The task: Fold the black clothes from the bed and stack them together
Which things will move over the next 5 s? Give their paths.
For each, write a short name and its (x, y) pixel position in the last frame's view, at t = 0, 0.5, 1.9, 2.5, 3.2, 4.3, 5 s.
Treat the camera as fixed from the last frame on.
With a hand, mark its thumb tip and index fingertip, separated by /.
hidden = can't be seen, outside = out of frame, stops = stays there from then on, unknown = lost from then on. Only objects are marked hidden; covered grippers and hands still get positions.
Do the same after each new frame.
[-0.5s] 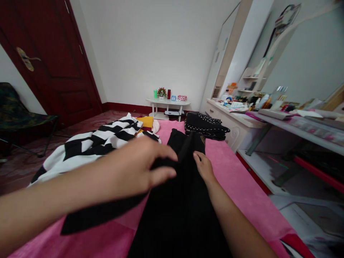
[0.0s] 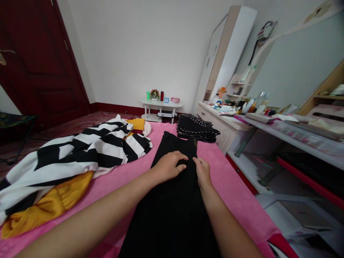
black top with orange lining: (173, 193) (177, 183) (172, 217) (167, 234) (168, 231) (174, 202) (181, 156)
left hand: (186, 169)/(190, 163) (187, 173)/(191, 163) (171, 158)/(174, 155) (164, 215)/(179, 212) (175, 202)/(173, 195) (134, 243)/(160, 234) (173, 141)/(164, 137)
right hand: (194, 157)/(194, 164) (189, 146)/(191, 145) (178, 169)/(176, 156) (202, 230)/(193, 227) outside outside/(189, 243) (192, 145)/(200, 145)

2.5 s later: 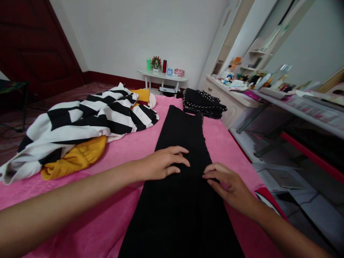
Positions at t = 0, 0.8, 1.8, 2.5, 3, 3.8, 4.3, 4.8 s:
black top with orange lining: (180, 183) (184, 179) (185, 162) (187, 129) (186, 128) (183, 129) stops
left hand: (177, 170)/(191, 168) (194, 157)/(188, 154) (153, 187)/(175, 182) (181, 114)/(171, 110) (178, 108)/(171, 104) (156, 129)/(162, 128) (168, 137)/(172, 128) (162, 128)/(166, 124)
right hand: (209, 181)/(201, 179) (198, 221)/(200, 227) (214, 199)/(198, 189) (200, 119)/(206, 120) (199, 113)/(200, 114) (211, 137)/(206, 134) (202, 142)/(202, 133) (200, 142)/(196, 135)

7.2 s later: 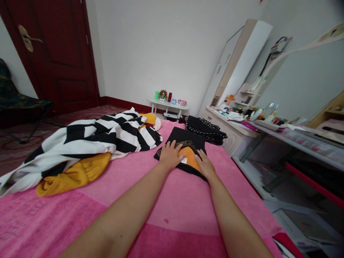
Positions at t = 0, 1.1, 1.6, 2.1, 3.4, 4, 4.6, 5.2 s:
black top with orange lining: (184, 151) (192, 147) (191, 143) (199, 143) (205, 120) stops
left hand: (186, 154)/(182, 144) (198, 165)/(198, 156) (190, 147)/(194, 148) (172, 144)/(175, 144) (180, 148)/(183, 151) (177, 146)/(181, 147) (172, 144)/(175, 143) (135, 149)/(145, 138)

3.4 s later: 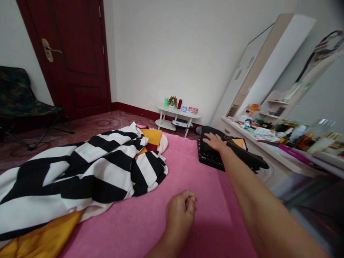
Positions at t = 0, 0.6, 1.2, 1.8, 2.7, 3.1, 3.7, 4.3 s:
black and white striped top: (91, 168) (91, 168) (91, 168) (91, 168) (119, 163) (150, 191) (144, 194) (144, 195)
left hand: (194, 198)/(198, 202) (189, 193)/(194, 195) (181, 188)/(185, 185) (111, 225)/(133, 199) (100, 157)/(119, 138) (147, 200)/(152, 182) (142, 198)/(144, 183) (144, 208)/(145, 191)
right hand: (206, 135)/(207, 131) (197, 148)/(200, 139) (183, 211)/(182, 191) (187, 212)/(182, 204) (188, 210)/(184, 202) (210, 203)/(202, 202) outside/(169, 226) outside

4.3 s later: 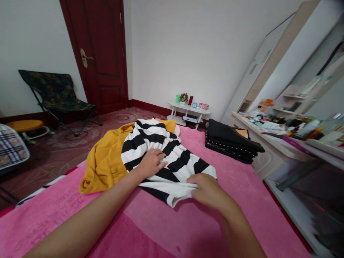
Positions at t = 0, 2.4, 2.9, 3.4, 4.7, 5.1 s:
black and white striped top: (164, 163) (210, 213) (172, 200) (169, 200) (201, 180) (195, 179)
left hand: (168, 163)/(167, 156) (212, 182)/(211, 182) (177, 146)/(172, 142) (172, 163)/(167, 152) (171, 131)/(171, 124) (180, 207)/(188, 185)

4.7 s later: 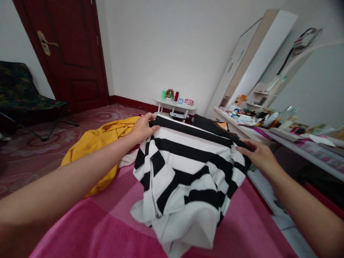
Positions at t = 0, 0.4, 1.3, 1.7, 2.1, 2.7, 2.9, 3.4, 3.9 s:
black and white striped top: (188, 172) (183, 172) (191, 166) (187, 164) (196, 155) (193, 192) (201, 180) (203, 171) (205, 174)
left hand: (158, 129)/(158, 121) (170, 201)/(177, 178) (164, 169)/(164, 172) (161, 196)/(168, 183) (163, 151)/(163, 149) (155, 231)/(155, 234) (170, 208)/(169, 206) (152, 168)/(146, 157) (139, 128)/(141, 130)
right hand: (238, 148)/(239, 144) (218, 189)/(221, 178) (230, 162)/(232, 156) (220, 198)/(222, 181) (242, 169)/(238, 169) (240, 256)/(228, 238) (174, 228)/(167, 195) (201, 174)/(193, 170) unknown

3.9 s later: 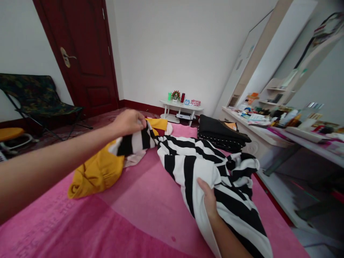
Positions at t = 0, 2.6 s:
black and white striped top: (210, 176) (190, 195)
left hand: (143, 129)/(145, 130) (153, 210)/(151, 212)

